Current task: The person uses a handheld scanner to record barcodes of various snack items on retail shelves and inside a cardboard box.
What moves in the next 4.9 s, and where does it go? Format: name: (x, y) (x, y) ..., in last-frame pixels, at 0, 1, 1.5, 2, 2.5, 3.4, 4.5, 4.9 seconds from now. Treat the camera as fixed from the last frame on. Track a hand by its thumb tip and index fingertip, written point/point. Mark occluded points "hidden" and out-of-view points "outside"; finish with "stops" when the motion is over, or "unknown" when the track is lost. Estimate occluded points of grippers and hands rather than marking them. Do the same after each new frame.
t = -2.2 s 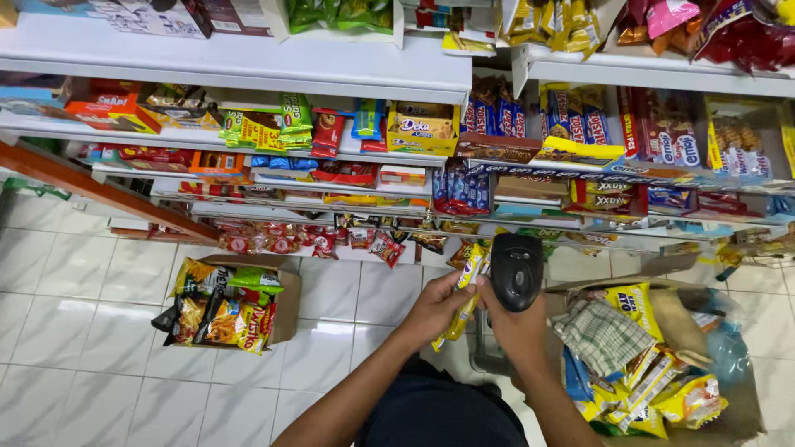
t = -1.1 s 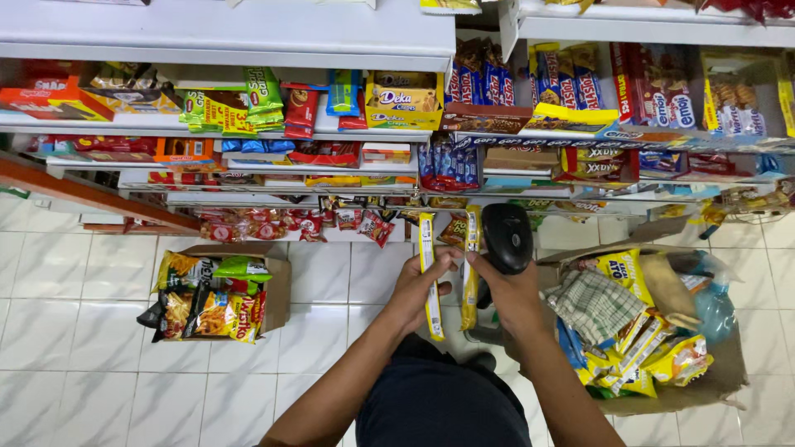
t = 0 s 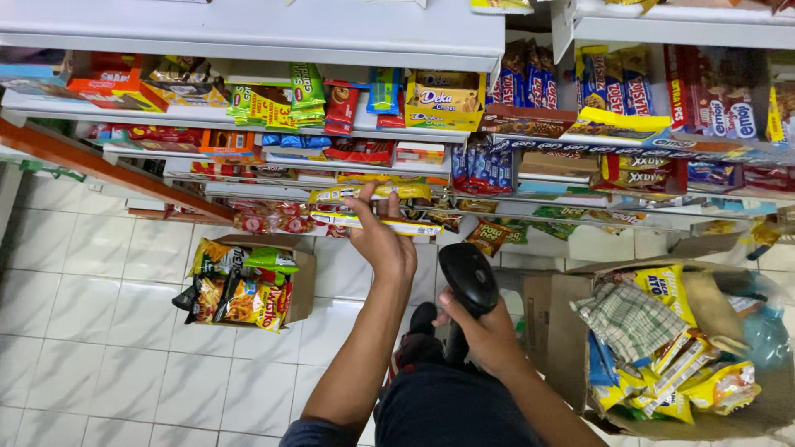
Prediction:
black handheld barcode scanner: (468, 279) (489, 292) (471, 284) (484, 258) (623, 252) (716, 131) (666, 214) (770, 272)
long yellow snack stick: (369, 192) (444, 247) (445, 239) (446, 232) (565, 161) (663, 43) hidden hidden
long yellow snack stick: (375, 223) (429, 244) (431, 252) (427, 233) (544, 195) (569, 100) (617, 158) (764, 141)
left hand: (346, 203)/(373, 186) (424, 211)/(447, 237) (431, 217)/(455, 243) (409, 207)/(444, 222) (545, 162)/(575, 184) (574, 45)/(608, 85) (634, 142)/(633, 122) outside/(784, 107)
right hand: (444, 298)/(442, 295) (482, 333)/(491, 307) (469, 326)/(479, 297) (461, 285)/(466, 271) (564, 245)/(587, 234) (643, 110)/(654, 108) (615, 205)/(633, 190) (693, 241)/(733, 223)

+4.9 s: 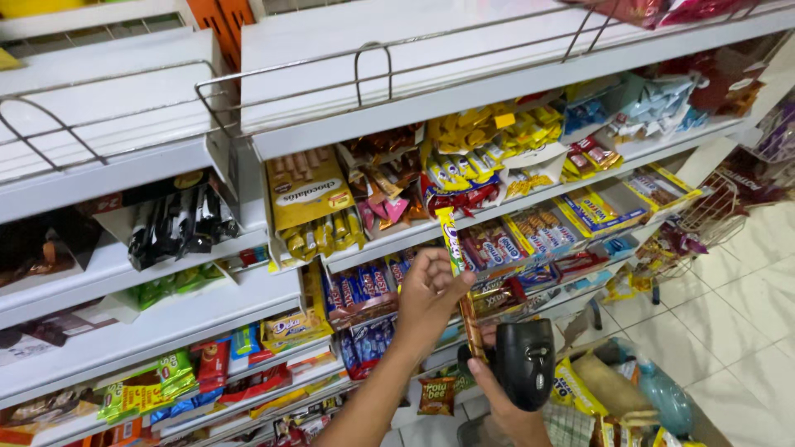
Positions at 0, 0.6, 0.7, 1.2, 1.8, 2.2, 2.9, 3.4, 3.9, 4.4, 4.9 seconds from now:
black handheld barcode scanner: (524, 363) (573, 263) (591, 267) (568, 239) (579, 253) (662, 435) (604, 437) (611, 442) outside (624, 442) (603, 410)
long yellow snack stick: (461, 283) (478, 218) (477, 214) (489, 179) hidden hidden hidden hidden hidden hidden hidden
long yellow snack stick: hidden hidden hidden hidden hidden hidden hidden hidden hidden (577, 416) (544, 415)
long yellow snack stick: hidden hidden hidden hidden hidden hidden hidden hidden hidden (595, 431) (574, 433)
green and white checked cloth: (551, 422) (551, 422) (551, 422) (551, 422) (551, 422) (551, 422) (567, 422) (569, 421) (572, 422) (553, 403) (553, 403)
left hand: (471, 274)/(455, 262) (480, 229)/(484, 223) (473, 220)/(478, 213) (447, 206)/(464, 199) (503, 248)/(511, 250) (598, 433)/(598, 412) outside/(585, 442) outside/(582, 439) outside/(581, 437) (583, 431)/(576, 410) (535, 391)/(541, 376)
right hand: (473, 361)/(484, 338) (530, 267)/(537, 244) (554, 271)/(550, 248) (536, 249)/(529, 232) (551, 264)/(543, 250) (628, 433)/(631, 426) outside/(613, 442) outside outside outside/(608, 438) (570, 423)/(576, 403)

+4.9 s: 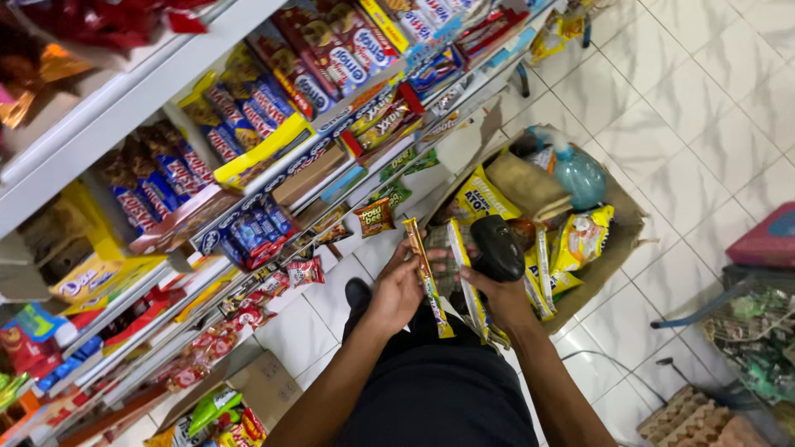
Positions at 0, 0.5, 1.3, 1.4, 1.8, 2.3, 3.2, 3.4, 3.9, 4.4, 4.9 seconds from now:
black handheld barcode scanner: (497, 248) (463, 246) (470, 243) (475, 257) (461, 287) (462, 271) (456, 265) (456, 272) (444, 297) (433, 267) (503, 263)
long yellow snack stick: (429, 278) (400, 288) (397, 294) (392, 286) (400, 280) (395, 288) (387, 265) (393, 270) (405, 276) (400, 281) (413, 267)
long yellow snack stick: (467, 279) (435, 282) (423, 270) (419, 264) (427, 260) (417, 263) (358, 244) (359, 231) (380, 231) (382, 239) (379, 217)
left hand: (416, 257)/(426, 234) (399, 259)/(410, 251) (430, 295)/(421, 268) (424, 288)/(414, 261) (427, 290)/(418, 262) (423, 283)/(414, 261) (382, 253)/(389, 244) (393, 251)/(399, 249) (411, 263)/(410, 253) (409, 266)/(407, 254) (418, 253)/(417, 228)
right hand: (462, 271)/(470, 247) (440, 273)/(441, 251) (451, 266)/(452, 251) (465, 289)/(464, 268) (461, 317)/(461, 290) (453, 300)/(456, 276) (432, 298)/(436, 279) (443, 303)/(443, 285) (446, 326)/(447, 303) (432, 282)/(443, 259) (470, 297)/(483, 271)

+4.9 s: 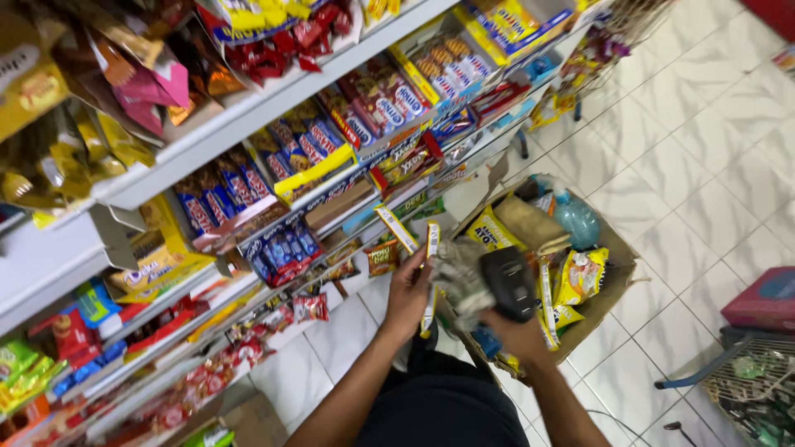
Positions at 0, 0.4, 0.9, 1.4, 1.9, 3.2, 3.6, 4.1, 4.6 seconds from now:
black handheld barcode scanner: (509, 283) (444, 309) (416, 327) (418, 331) (423, 343) (444, 306) (420, 261) (425, 181) (393, 82)
long yellow snack stick: (430, 279) (407, 305) (339, 355) (272, 404) (374, 357) (354, 326) (307, 264) (281, 173) (263, 191)
long yellow snack stick: (401, 233) (362, 248) (312, 307) (275, 377) (354, 346) (376, 302) (326, 216) (301, 111) (257, 22)
green and white checked cloth: (463, 278) (374, 347) (346, 348) (343, 347) (376, 346) (465, 304) stops
left hand: (435, 266)/(434, 245) (406, 287)/(412, 262) (356, 348)/(361, 322) (298, 378)/(274, 341) (380, 343)/(385, 330) (387, 304)/(380, 287) (346, 231)/(332, 207) (288, 110)/(304, 97) (229, 132)/(274, 112)
right hand: (479, 314)/(490, 292) (413, 340)/(453, 268) (393, 352)/(423, 318) (384, 359)/(401, 344) (405, 370)/(419, 345) (416, 326)/(426, 313) (379, 284)/(394, 247) (360, 203)/(382, 148) (335, 118)/(352, 62)

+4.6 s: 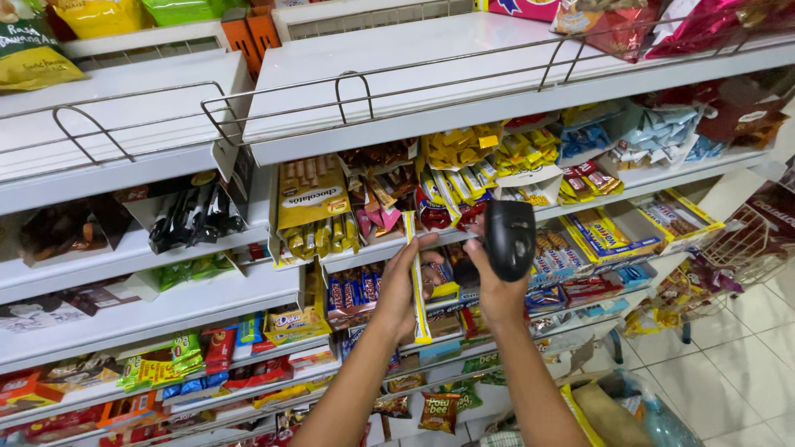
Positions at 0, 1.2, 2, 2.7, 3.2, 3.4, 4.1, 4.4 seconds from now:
black handheld barcode scanner: (509, 238) (504, 260) (504, 233) outside outside outside outside outside
long yellow snack stick: (416, 276) (451, 228) (461, 183) hidden hidden hidden hidden hidden
green and white checked cloth: (502, 441) (502, 441) (502, 441) (502, 441) outside (548, 445) (549, 439) (550, 438)
left hand: (412, 240)/(435, 237) (444, 226)/(457, 227) (417, 220)/(438, 220) (543, 438)/(547, 418) outside outside outside/(534, 445) outside/(533, 444)
right hand: (471, 248)/(488, 223) (468, 265)/(481, 247) (476, 239)/(473, 219) outside outside outside outside outside

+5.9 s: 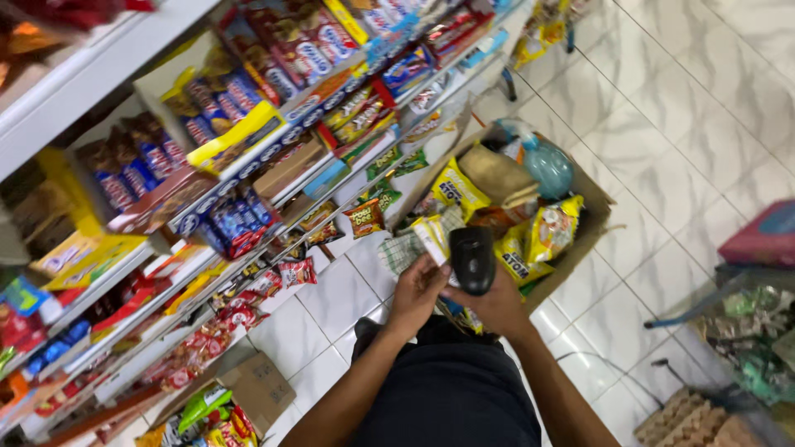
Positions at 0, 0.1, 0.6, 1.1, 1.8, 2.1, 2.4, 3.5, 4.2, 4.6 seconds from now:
black handheld barcode scanner: (472, 260) (449, 261) (363, 291) (303, 375) (264, 400) (289, 381) (252, 414) (309, 316) (312, 192) (194, 45)
long yellow snack stick: (443, 248) (427, 258) (344, 312) (232, 404) (201, 416) (200, 397) (210, 372) (196, 299) (135, 116) (7, 6)
long yellow snack stick: (431, 248) (416, 258) (336, 319) (212, 410) (187, 427) (193, 407) (209, 387) (180, 310) (106, 152) (86, 169)
left hand: (445, 269)/(445, 254) (431, 269)/(433, 258) (338, 308)/(343, 294) (213, 393)/(227, 363) (183, 412)/(203, 384) (172, 392)/(201, 369) (188, 375)/(213, 348) (198, 302)/(191, 278) (105, 106)/(91, 63) (51, 128)/(55, 72)
right hand: (444, 292)/(457, 263) (424, 296)/(433, 267) (354, 326)/(347, 301) (306, 425)/(316, 388) outside/(265, 406) (285, 420)/(288, 381) outside/(250, 402) (276, 345)/(287, 315) (240, 221)/(244, 161) (124, 102)/(133, 36)

